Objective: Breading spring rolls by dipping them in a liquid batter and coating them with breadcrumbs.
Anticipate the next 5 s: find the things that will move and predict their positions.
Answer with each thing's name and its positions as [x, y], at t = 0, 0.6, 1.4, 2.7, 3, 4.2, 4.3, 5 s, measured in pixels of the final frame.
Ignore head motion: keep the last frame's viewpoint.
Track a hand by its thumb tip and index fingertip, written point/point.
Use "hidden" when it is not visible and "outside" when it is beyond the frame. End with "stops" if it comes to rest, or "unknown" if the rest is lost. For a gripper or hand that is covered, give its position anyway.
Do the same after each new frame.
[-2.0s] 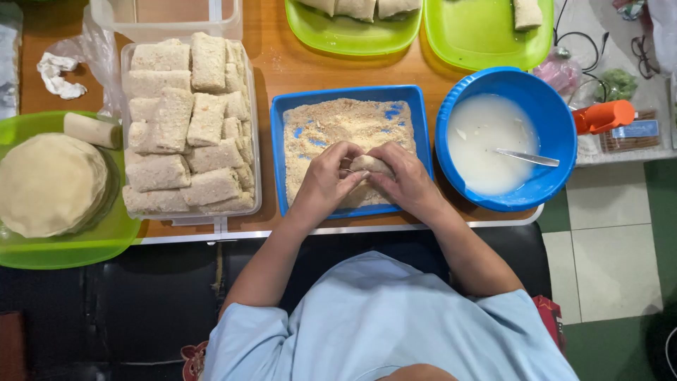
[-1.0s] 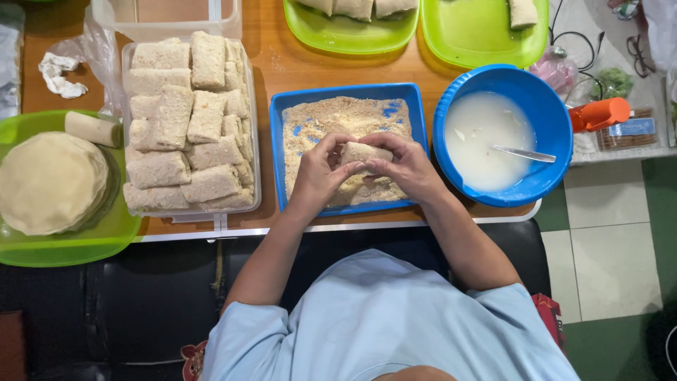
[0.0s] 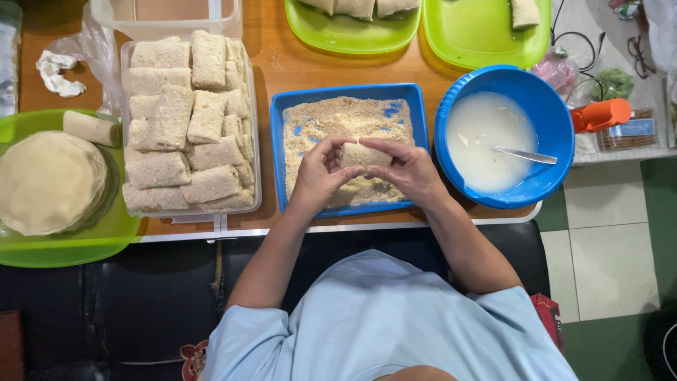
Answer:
breaded spring roll: [366, 156] [366, 162] [372, 152] [364, 169] [365, 154] outside stops
left hand: [360, 169]/[354, 143] [358, 174]/[353, 149] [363, 174]/[360, 151] [356, 163]/[351, 159] [341, 152]/[335, 136] [356, 161]/[356, 147] stops
right hand: [368, 172]/[363, 143] [364, 176]/[358, 150] [365, 167]/[367, 139] [364, 172]/[358, 158] [366, 160]/[357, 150] [582, 62]/[582, 56] [595, 74]/[594, 67] unknown

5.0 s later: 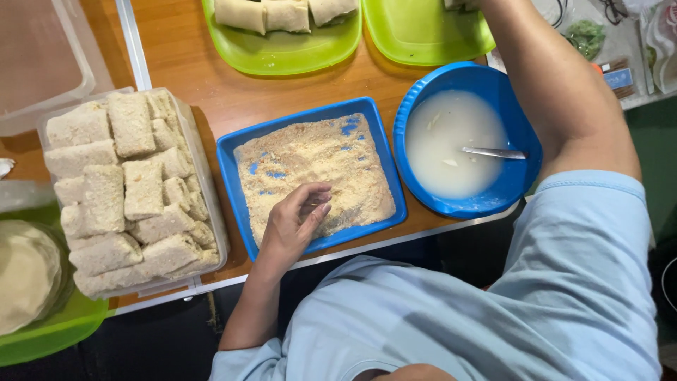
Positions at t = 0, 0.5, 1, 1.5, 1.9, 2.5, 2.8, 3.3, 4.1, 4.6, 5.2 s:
smooth pale spring roll: [240, 15] [240, 15] [240, 15] [240, 15] [240, 15] [240, 15] [245, 16] [242, 18] [334, 205] stops
metal fork: [494, 152] [494, 152] [494, 152] [494, 152] [494, 152] [494, 152] [494, 152] [494, 152] [494, 152] [480, 150] [491, 144]
left hand: [328, 207]/[328, 188] [319, 199]/[315, 190] [312, 199]/[306, 158] [324, 202]/[318, 180] [312, 201]/[326, 181] [338, 206]/[326, 186] [336, 206]/[329, 184] [335, 202]/[328, 182] [328, 178]/[326, 160] [326, 186]/[320, 164] [325, 184]/[316, 162]

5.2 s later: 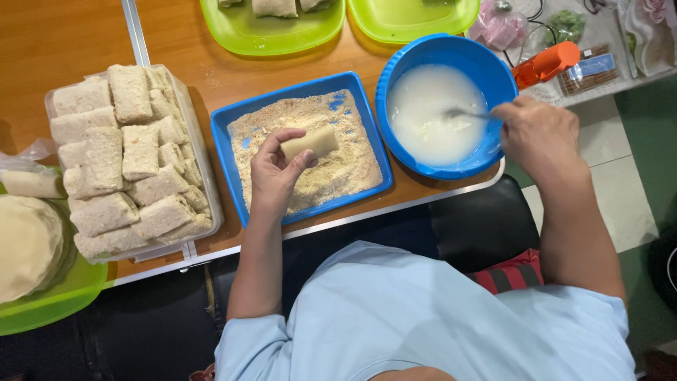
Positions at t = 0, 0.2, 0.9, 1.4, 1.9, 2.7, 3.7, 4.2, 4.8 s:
smooth pale spring roll: [310, 145] [310, 144] [315, 144] [318, 144] [314, 145] [327, 141] [429, 123] [419, 120] [405, 115]
metal fork: [472, 114] [480, 102] [472, 92] [490, 141] [472, 92] [476, 100] [477, 113] stops
left hand: [312, 152]/[304, 133] [312, 152]/[305, 133] [316, 153]/[309, 133] [316, 153]/[310, 134] [314, 154]/[308, 135] [327, 149]/[322, 128] [425, 114]/[434, 109] [415, 103]/[420, 103] [410, 72]/[414, 67]
right hand: [508, 123]/[490, 120] [504, 110]/[500, 113] [507, 101]/[500, 104] [521, 132]/[514, 136] [497, 104]/[493, 107] [506, 111]/[501, 113] [509, 125]/[505, 123] [509, 122]/[503, 123] [504, 118]/[503, 118]

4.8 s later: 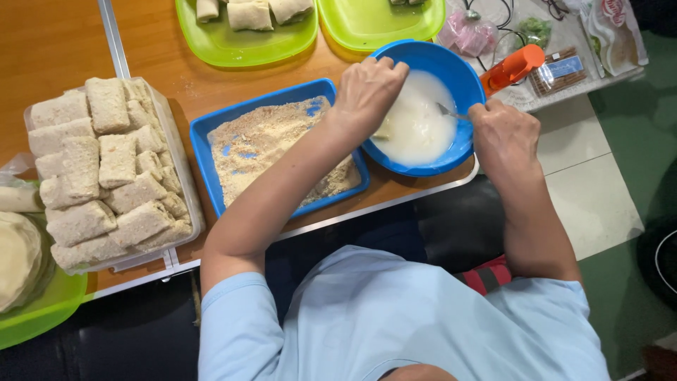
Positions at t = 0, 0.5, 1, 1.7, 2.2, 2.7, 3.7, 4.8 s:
smooth pale spring roll: [381, 127] [381, 127] [381, 127] [377, 105] [387, 115] [392, 112] [389, 102] [392, 90]
metal fork: [456, 115] [449, 119] [431, 130] [423, 111] [451, 111] [418, 119] [426, 108] [423, 99]
left hand: [388, 80]/[392, 76] [378, 74]/[381, 69] [378, 73]/[383, 67] [373, 74]/[381, 66] stops
right hand: [481, 120]/[480, 120] [473, 121]/[472, 122] [446, 133]/[448, 131] [450, 116]/[456, 115] [472, 111]/[478, 111] [431, 120]/[435, 118] [434, 112]/[441, 110] [436, 107]/[442, 104]

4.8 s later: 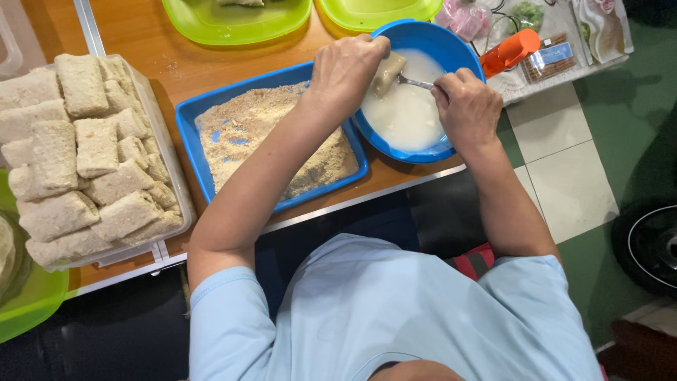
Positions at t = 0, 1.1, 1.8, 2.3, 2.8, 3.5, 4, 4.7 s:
smooth pale spring roll: [388, 73] [382, 112] [386, 128] [389, 133] [394, 129] [417, 102] [428, 79] [432, 76]
metal fork: [419, 84] [419, 107] [429, 127] [429, 132] [436, 127] [446, 110] hidden hidden
left hand: [369, 58]/[379, 48] [384, 94]/[393, 82] [387, 138]/[396, 106] [389, 148]/[389, 122] [394, 141]/[398, 124] [419, 105]/[423, 89] [432, 76]/[429, 66] [424, 83]/[434, 53]
right hand: [432, 91]/[439, 89] [433, 110]/[436, 104] [444, 128]/[445, 122] [445, 133]/[444, 128] [447, 130]/[450, 122] [447, 110]/[448, 103] [434, 105]/[434, 66] [427, 101]/[427, 83]

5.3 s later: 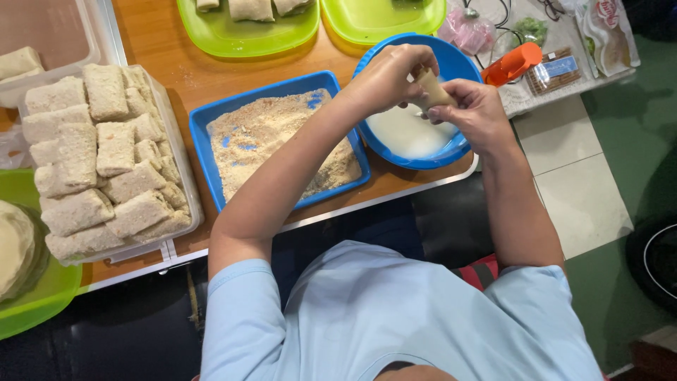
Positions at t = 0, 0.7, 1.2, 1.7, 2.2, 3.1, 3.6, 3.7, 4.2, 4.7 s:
smooth pale spring roll: [432, 91] [436, 88] [396, 89] [277, 139] [286, 141] [289, 154] hidden hidden hidden hidden
left hand: [421, 90]/[432, 70] [424, 86]/[429, 67] [378, 93]/[383, 72] [270, 150]/[262, 131] [270, 154]/[256, 138] [272, 166]/[273, 151] [267, 165]/[266, 131] [277, 171]/[272, 140] [295, 194]/[267, 148] [261, 181]/[262, 169]
right hand: [430, 112]/[429, 95] [443, 96]/[440, 79] [403, 109]/[407, 78] [293, 144]/[287, 124] [311, 148]/[309, 125] [300, 162]/[285, 148] [298, 147]/[284, 123] [298, 162]/[284, 131] [307, 182]/[306, 126] [332, 151]/[331, 147]

